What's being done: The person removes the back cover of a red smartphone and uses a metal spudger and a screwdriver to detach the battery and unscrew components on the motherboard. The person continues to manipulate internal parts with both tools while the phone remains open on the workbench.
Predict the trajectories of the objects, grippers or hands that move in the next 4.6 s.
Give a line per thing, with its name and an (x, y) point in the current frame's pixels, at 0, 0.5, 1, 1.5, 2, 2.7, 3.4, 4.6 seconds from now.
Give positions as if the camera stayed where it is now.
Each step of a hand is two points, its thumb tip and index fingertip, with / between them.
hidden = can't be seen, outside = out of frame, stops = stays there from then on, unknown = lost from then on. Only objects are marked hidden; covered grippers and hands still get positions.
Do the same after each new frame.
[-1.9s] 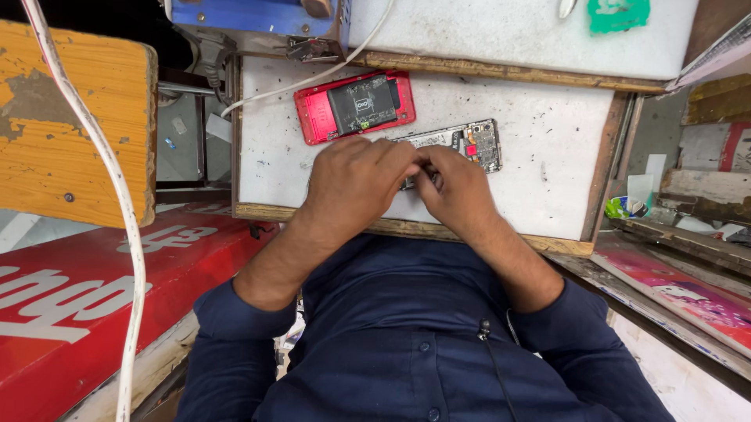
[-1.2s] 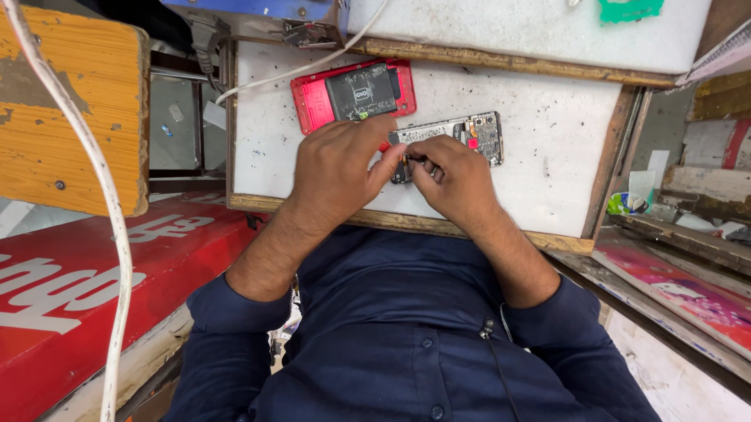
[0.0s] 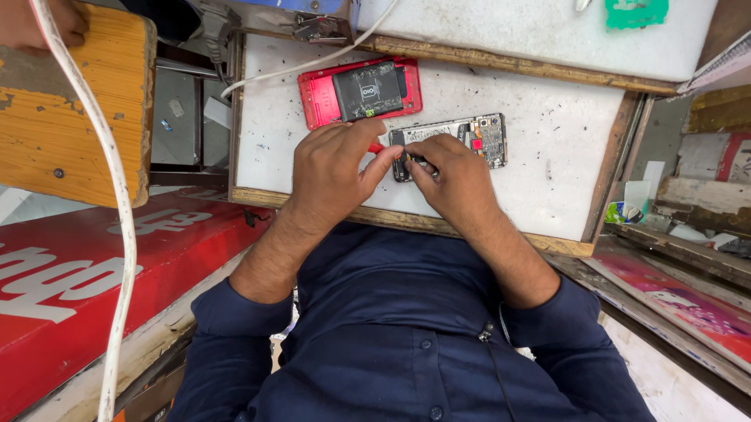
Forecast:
red-handled screwdriver: (377, 148) (279, 118) (301, 110) (366, 161) (373, 162) hidden hidden (357, 155)
red phone back cover: (360, 91) (360, 90) (380, 87) stops
left hand: (401, 152)/(381, 129) (303, 110)/(275, 97) (308, 102)/(278, 78) (388, 164)/(365, 133) (393, 162)/(378, 135) (392, 182)/(419, 163) (401, 165)/(399, 148) (372, 153)/(353, 131)
right hand: (410, 166)/(410, 146) (370, 129)/(369, 121) (367, 113)/(353, 96) (429, 185)/(424, 172) (422, 187)/(420, 179) (424, 186)/(424, 178) (424, 184)/(422, 177) (389, 162)/(393, 148)

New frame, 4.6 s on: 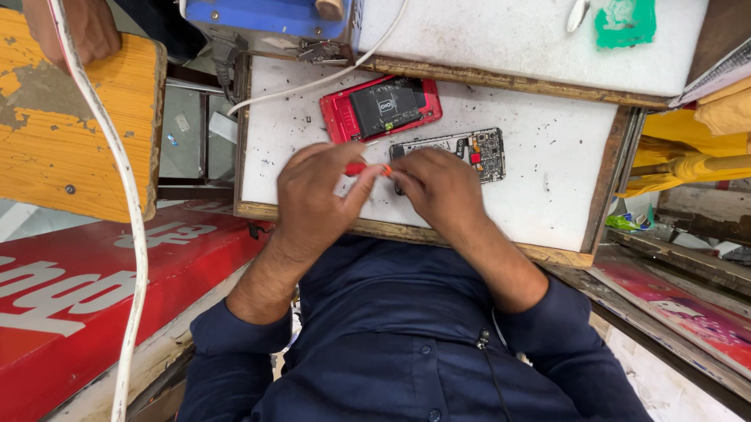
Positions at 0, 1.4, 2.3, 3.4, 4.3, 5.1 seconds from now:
red-handled screwdriver: (359, 169) (377, 190) hidden (379, 164) (478, 126) hidden
opened smartphone body: (451, 157) (444, 161) (443, 162) (436, 158) (426, 157) (424, 155)
left hand: (374, 167)/(355, 146) (395, 188)/(384, 168) (380, 190)/(396, 176) (385, 173)/(395, 148) (485, 131)/(500, 95) (490, 139)/(502, 110)
right hand: (391, 174)/(394, 161) (417, 194)/(414, 182) (433, 186)/(425, 161) (507, 171)/(503, 132) (484, 179)/(519, 115) (485, 173)/(516, 115)

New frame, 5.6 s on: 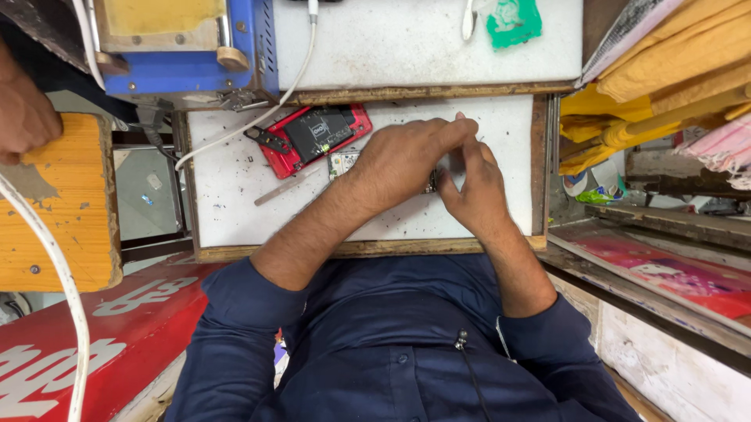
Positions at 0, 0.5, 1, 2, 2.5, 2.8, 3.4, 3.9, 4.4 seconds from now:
red-handled screwdriver: hidden hidden hidden hidden (407, 115) (269, 134) (255, 130) (359, 157) (415, 160)
opened smartphone body: (380, 171) (394, 182) (394, 182) (392, 184) (391, 178) (387, 175) (386, 175) (385, 175) (376, 176)
left hand: (443, 145)/(465, 119) (445, 133)/(456, 103) (451, 138)/(456, 102) (446, 144)/(449, 109) (425, 121)/(412, 82) (284, 131)/(242, 93) (264, 129)/(259, 120) (370, 157)/(352, 134) (431, 171)/(424, 134)
right hand: (443, 175)/(465, 118) (440, 175)/(458, 130) (475, 166)/(477, 148) (441, 159)/(444, 146) (438, 157)/(435, 143) (433, 186)/(434, 139) (439, 202)/(431, 142) (438, 200)/(434, 148) (432, 201)/(430, 146)

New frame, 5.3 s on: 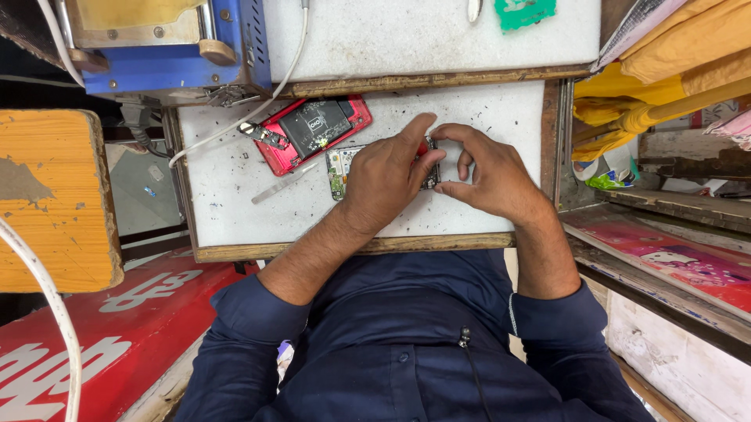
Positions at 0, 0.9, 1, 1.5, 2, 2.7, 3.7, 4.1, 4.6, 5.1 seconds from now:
red-handled screwdriver: (422, 148) hidden hidden hidden hidden hidden (423, 152) (424, 153) (270, 146) (239, 139)
left hand: (443, 157)/(432, 117) (438, 170)/(458, 148) (439, 173)/(465, 150) (440, 164)/(457, 134) (445, 162)/(448, 134) (449, 158)/(458, 132) (442, 156)/(433, 123) (442, 158)/(433, 125) (290, 147)/(258, 114) (248, 142)/(251, 130)
right hand: (438, 193)/(439, 133) (441, 188)/(443, 126) (442, 187)/(444, 124) (443, 185)/(442, 117) (441, 186)/(443, 112) (446, 186)/(453, 111) (442, 186)/(447, 110) (441, 190)/(442, 116) (443, 190)/(433, 126) (449, 189)/(439, 157)

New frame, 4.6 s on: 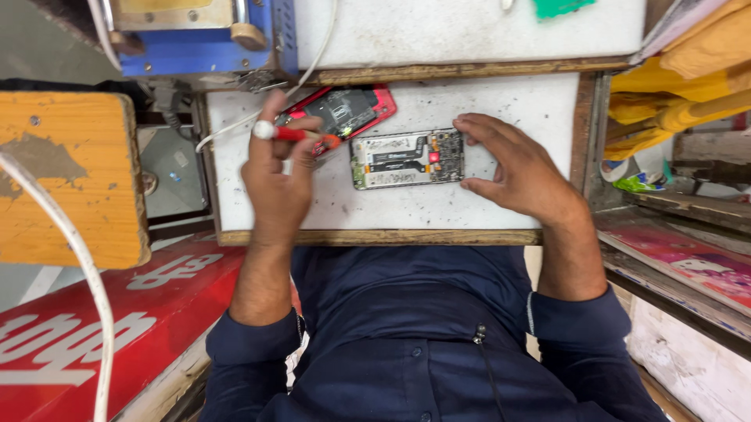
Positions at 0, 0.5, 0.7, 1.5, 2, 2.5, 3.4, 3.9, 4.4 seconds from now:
red-handled screwdriver: (293, 135) (263, 126) (268, 132) (446, 169) (445, 168) hidden hidden hidden hidden
left hand: (312, 137)/(283, 102) (272, 130)/(275, 118) (289, 135)/(283, 126) (458, 182)/(453, 146) (460, 182)/(454, 144) (468, 178)/(493, 151) (480, 173)/(500, 157) stops
right hand: (464, 185)/(457, 119) (469, 184)/(461, 152) (467, 186)/(458, 161) (462, 183)/(456, 159) (461, 184)/(456, 160) (479, 175)/(460, 147) (481, 167)/(466, 152) (486, 158)/(472, 140) (476, 138)/(475, 126)

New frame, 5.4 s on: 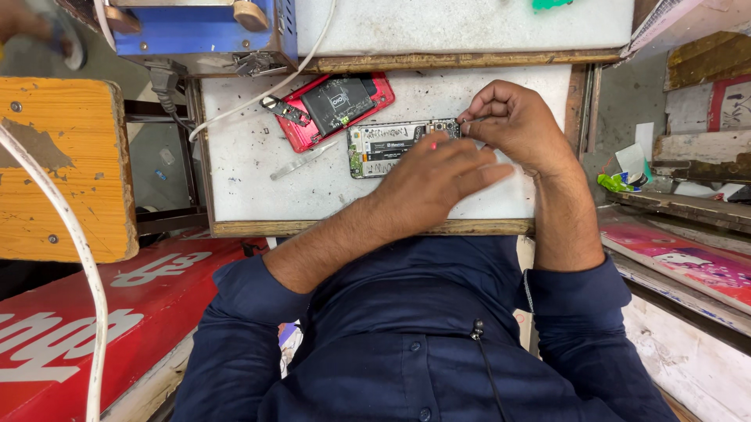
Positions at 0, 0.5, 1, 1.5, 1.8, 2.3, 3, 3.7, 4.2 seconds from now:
red-handled screwdriver: hidden hidden hidden hidden hidden (282, 153) (273, 156) (317, 160) (358, 156)
left hand: (471, 178)/(504, 163) (474, 167)/(504, 154) (480, 170)/(492, 158) (472, 178)/(493, 164) (478, 171)/(488, 140) (296, 146)/(268, 128) (282, 154)/(251, 137) (327, 160)/(297, 129) (362, 161)/(339, 123)
right hand: (468, 126)/(472, 113) (468, 122)/(474, 113) (466, 127)/(467, 116) (469, 137)/(457, 122) (469, 138)/(459, 122) (419, 123)/(420, 112) (355, 130)/(343, 113) (486, 128)/(480, 121) (412, 186)/(406, 175)

